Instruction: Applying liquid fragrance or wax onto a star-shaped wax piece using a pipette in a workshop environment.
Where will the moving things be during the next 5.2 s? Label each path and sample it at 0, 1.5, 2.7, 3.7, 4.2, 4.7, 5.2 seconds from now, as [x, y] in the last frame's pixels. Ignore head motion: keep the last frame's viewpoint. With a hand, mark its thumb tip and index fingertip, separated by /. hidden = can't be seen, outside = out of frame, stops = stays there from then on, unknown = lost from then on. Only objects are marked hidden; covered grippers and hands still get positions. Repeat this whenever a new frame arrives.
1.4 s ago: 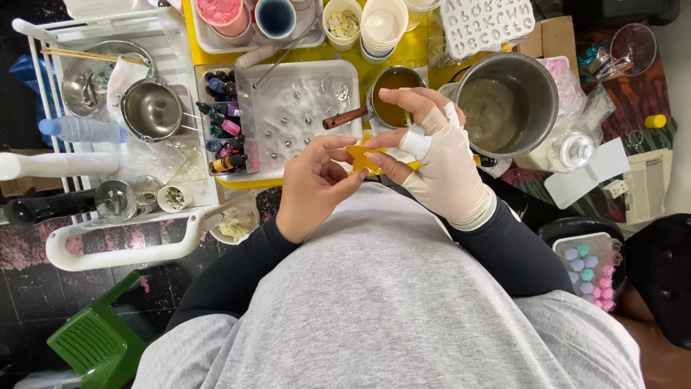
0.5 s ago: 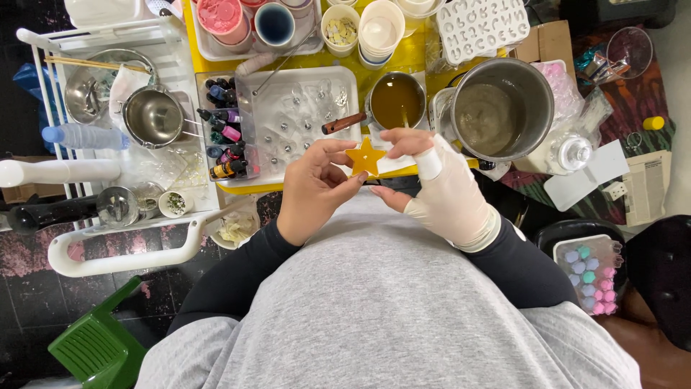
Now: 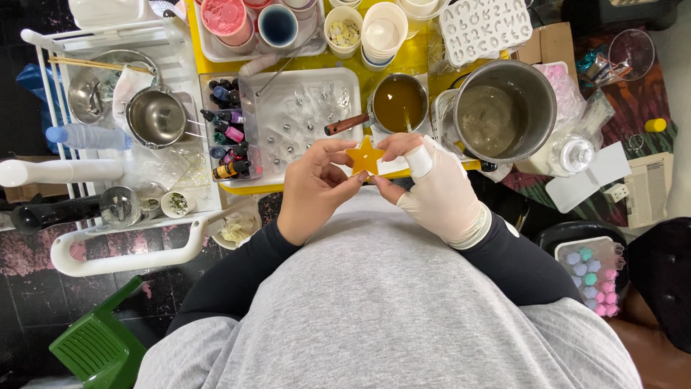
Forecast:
yellow star-shaped wax piece: [365, 157] [411, 156] [407, 155] [411, 155] [410, 153] [401, 154] [389, 157]
small saucepan with wooden handle: [398, 103] [408, 103] [445, 96] stops
left hand: [362, 178]/[353, 144] [350, 136]/[345, 121] [349, 153]/[344, 139] [351, 136]/[350, 126] [352, 169]/[349, 160] [348, 164]/[342, 152] [344, 174]/[339, 160]
right hand: [377, 182]/[390, 155] [413, 179]/[437, 162] [410, 177]/[435, 163] [413, 179]/[438, 164] [413, 177]/[434, 164] [405, 174]/[425, 165] [392, 174]/[409, 168]

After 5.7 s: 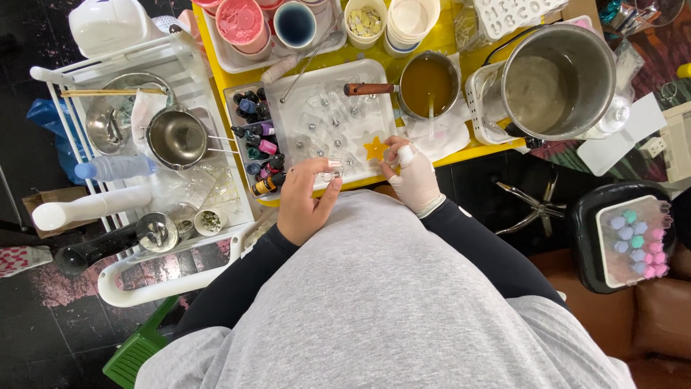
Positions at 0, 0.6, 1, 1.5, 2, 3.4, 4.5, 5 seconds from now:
yellow star-shaped wax piece: [375, 148] [368, 147] [366, 148] [364, 148] [364, 149] [365, 157] [340, 159] [340, 159]
clear plastic pipette: [431, 117] [431, 117] [431, 117] [431, 117] [431, 117] [431, 117] [402, 123] [398, 126]
small clear cup with metal wick tab: [333, 171] [332, 175] [331, 175] [330, 174] [329, 173] [325, 173] [348, 168] [342, 165]
left hand: [337, 181]/[329, 166] [339, 185]/[333, 172] [337, 184]/[329, 171] [337, 185]/[329, 170] [337, 184]/[329, 169] [334, 181]/[326, 166] [355, 177]/[345, 163] [347, 176]/[336, 163]
right hand: [383, 166]/[394, 157] [379, 163]/[389, 157] [376, 163]/[386, 153] [373, 166]/[378, 147] [368, 167]/[380, 151] [372, 169]/[374, 150] [401, 152]/[397, 128] [400, 149]/[400, 138]

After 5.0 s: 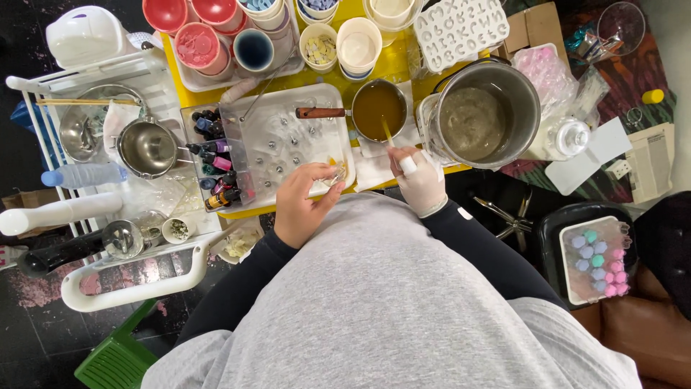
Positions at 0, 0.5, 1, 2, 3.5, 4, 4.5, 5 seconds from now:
clear plastic pipette: [390, 138] [399, 141] [403, 143] [476, 144] [458, 168] stops
small clear cup with metal wick tab: [336, 175] [343, 172] [350, 157] [368, 139] [369, 176] stops
left hand: [341, 186]/[330, 173] [349, 179]/[339, 166] [358, 165]/[347, 153] [374, 155]/[369, 133] [371, 191]/[371, 165] stops
right hand: [392, 160]/[391, 150] [402, 163]/[407, 160] [405, 167]/[411, 158] [556, 154]/[524, 154] [534, 155]/[510, 166] stops

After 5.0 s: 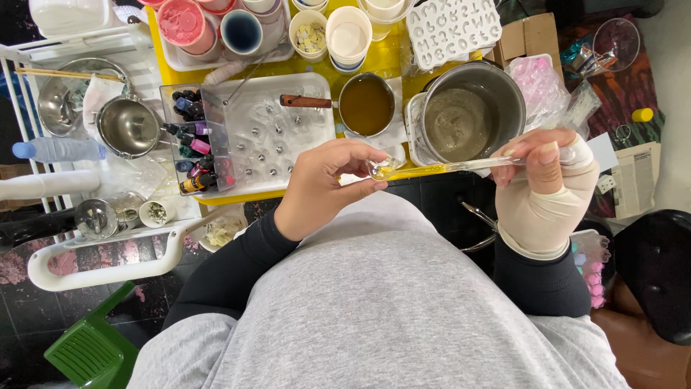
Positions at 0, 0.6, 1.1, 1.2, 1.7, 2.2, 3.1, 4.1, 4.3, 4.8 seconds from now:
clear plastic pipette: [473, 165] [476, 166] [482, 168] [484, 166] [493, 158] [479, 156] [469, 157] [525, 127] [470, 116] [387, 130]
small clear cup with metal wick tab: [382, 169] [382, 168] [382, 169] [382, 168] [386, 167] [384, 167] [382, 165] [373, 163] [363, 162] [352, 161]
left hand: [382, 184]/[386, 157] [382, 185]/[386, 157] [383, 185]/[385, 158] [384, 184]/[385, 157] [387, 182]/[387, 157] [386, 183]/[386, 156] [384, 182]/[385, 155] [374, 178]/[375, 151] [365, 176]/[365, 152] [356, 176]/[352, 153]
right hand: [550, 153]/[522, 166] [550, 158]/[520, 170] [549, 164]/[521, 171] [551, 160]/[523, 172] [559, 144]/[544, 165] [508, 143]/[508, 158] [489, 142]/[490, 146] [590, 149]/[583, 138] [489, 140]/[502, 139] [395, 155]/[394, 132]

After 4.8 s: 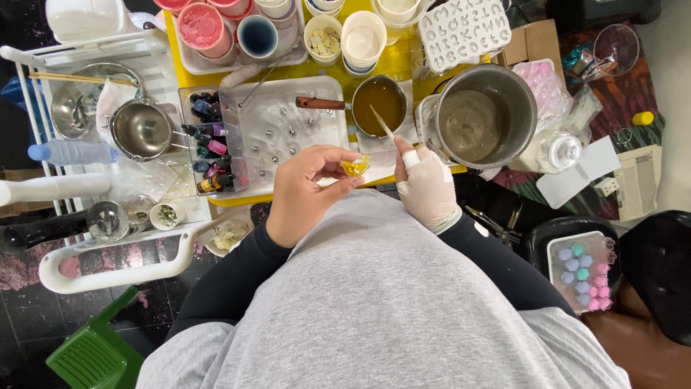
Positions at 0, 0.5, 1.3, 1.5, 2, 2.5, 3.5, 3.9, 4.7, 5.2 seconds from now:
clear plastic pipette: [391, 134] [392, 134] [388, 134] [387, 134] [389, 133] [391, 136] [432, 137] [470, 122] [485, 150] [484, 167]
small clear cup with metal wick tab: [355, 165] [351, 163] [346, 159] [344, 158] [346, 156] [346, 155] [354, 139] [379, 138] [381, 180] [382, 182]
left hand: [359, 180]/[356, 157] [355, 178]/[354, 156] [353, 174]/[349, 152] [350, 173]/[347, 151] [351, 172]/[348, 148] [351, 169]/[348, 147] [359, 152]/[354, 133] [381, 154]/[379, 132] [382, 197]/[383, 171] [383, 198]/[386, 172]
right hand: [399, 159]/[397, 136] [400, 158]/[400, 150] [390, 153]/[392, 150] [391, 152]/[394, 148] [390, 151]/[394, 145] [389, 151]/[396, 145] [448, 160]/[456, 153] [523, 141]/[504, 134] [581, 122]/[530, 131] [567, 160]/[532, 165]

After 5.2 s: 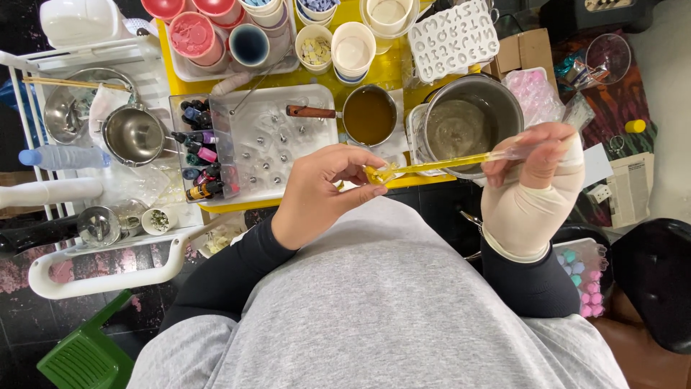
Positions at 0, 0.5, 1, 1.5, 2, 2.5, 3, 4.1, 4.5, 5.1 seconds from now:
clear plastic pipette: [478, 159] [475, 168] [479, 171] [484, 174] [482, 178] [477, 187] [471, 194] [449, 204] [445, 200] [464, 195]
right hand: [557, 149]/[524, 156] [550, 176]/[526, 165] [555, 185]/[535, 169] [554, 193]/[544, 170] [546, 198]/[539, 175] [534, 215]/[535, 188] [519, 223]/[534, 189] [454, 245]/[482, 205] [450, 242]/[478, 203] [496, 234]/[515, 196]

